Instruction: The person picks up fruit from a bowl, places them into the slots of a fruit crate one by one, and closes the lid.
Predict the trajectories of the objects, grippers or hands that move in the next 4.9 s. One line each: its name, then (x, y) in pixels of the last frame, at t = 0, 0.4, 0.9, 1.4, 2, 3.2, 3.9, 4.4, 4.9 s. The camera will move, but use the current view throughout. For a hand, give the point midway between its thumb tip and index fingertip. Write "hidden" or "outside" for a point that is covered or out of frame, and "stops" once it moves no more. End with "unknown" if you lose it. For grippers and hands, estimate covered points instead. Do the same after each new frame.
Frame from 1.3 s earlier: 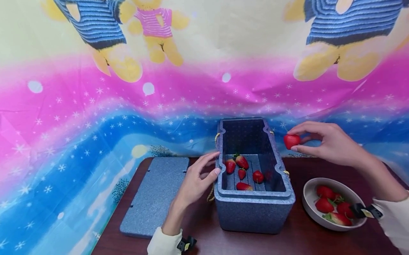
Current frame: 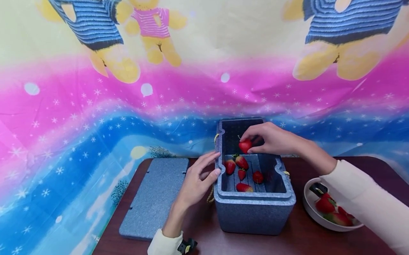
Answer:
round red strawberry: (245, 146) (238, 147) (234, 154) (232, 185) stops
red strawberry with green leaves: (325, 205) (325, 205) (325, 205) (325, 205) (325, 205) (325, 205) (322, 206) (325, 200) (327, 195)
right hand: (247, 148) (239, 149) (235, 156) (235, 149) (271, 144) (327, 197) (323, 207) (326, 202) (330, 198)

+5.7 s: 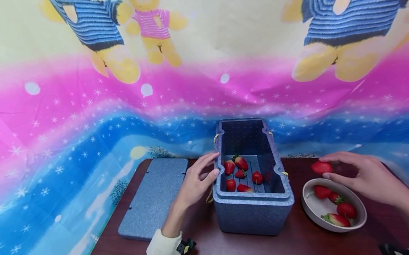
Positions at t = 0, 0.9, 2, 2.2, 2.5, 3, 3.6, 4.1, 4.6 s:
red strawberry with green leaves: (321, 168) (297, 142) (258, 139) (252, 140) (246, 142) (235, 148) (236, 156) (234, 179) (234, 179)
right hand: (326, 171) (301, 145) (259, 140) (253, 141) (247, 143) (237, 149) (235, 156) (235, 148) (258, 142)

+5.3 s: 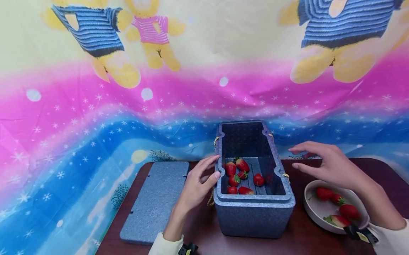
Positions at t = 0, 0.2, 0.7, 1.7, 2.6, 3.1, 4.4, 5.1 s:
red strawberry with thin stem: (325, 193) (325, 193) (325, 193) (321, 196) (319, 196) (329, 180) (285, 145) (253, 137)
right hand: (294, 160) (302, 166) (318, 178) (323, 200) (320, 199) (332, 183) (285, 148) (252, 140)

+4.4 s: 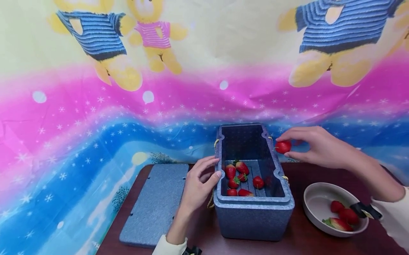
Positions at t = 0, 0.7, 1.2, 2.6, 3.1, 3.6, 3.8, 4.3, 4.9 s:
red strawberry with thin stem: (284, 147) (253, 139) (246, 143) (255, 170) stops
large strawberry with pale green top: (338, 225) (338, 225) (338, 225) (338, 225) (338, 225) (338, 225) (338, 225) (328, 211) (328, 205)
right hand: (284, 150) (252, 142) (245, 147) (297, 165) (323, 191) (334, 216) (332, 219) (323, 214) (324, 208)

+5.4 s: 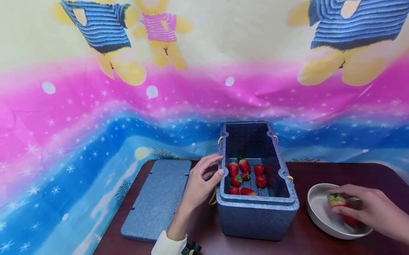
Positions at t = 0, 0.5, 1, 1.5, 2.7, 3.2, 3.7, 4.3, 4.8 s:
large strawberry with pale green top: (337, 201) (340, 173) (300, 146) (277, 141) (247, 139) (240, 146) (243, 173) stops
right hand: (335, 204) (338, 178) (301, 151) (276, 144) (247, 141) (240, 147) (240, 146) (269, 144) (300, 157)

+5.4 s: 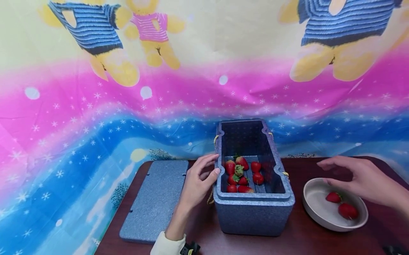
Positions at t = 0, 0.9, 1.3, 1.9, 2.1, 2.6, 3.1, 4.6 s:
plump deep red strawberry: (348, 211) (348, 211) (345, 215) (342, 216) (331, 212) (327, 209) (326, 190) (290, 141)
right hand: (324, 175) (340, 207) (334, 213) (333, 214) (323, 210) (322, 211) (323, 193) (288, 144)

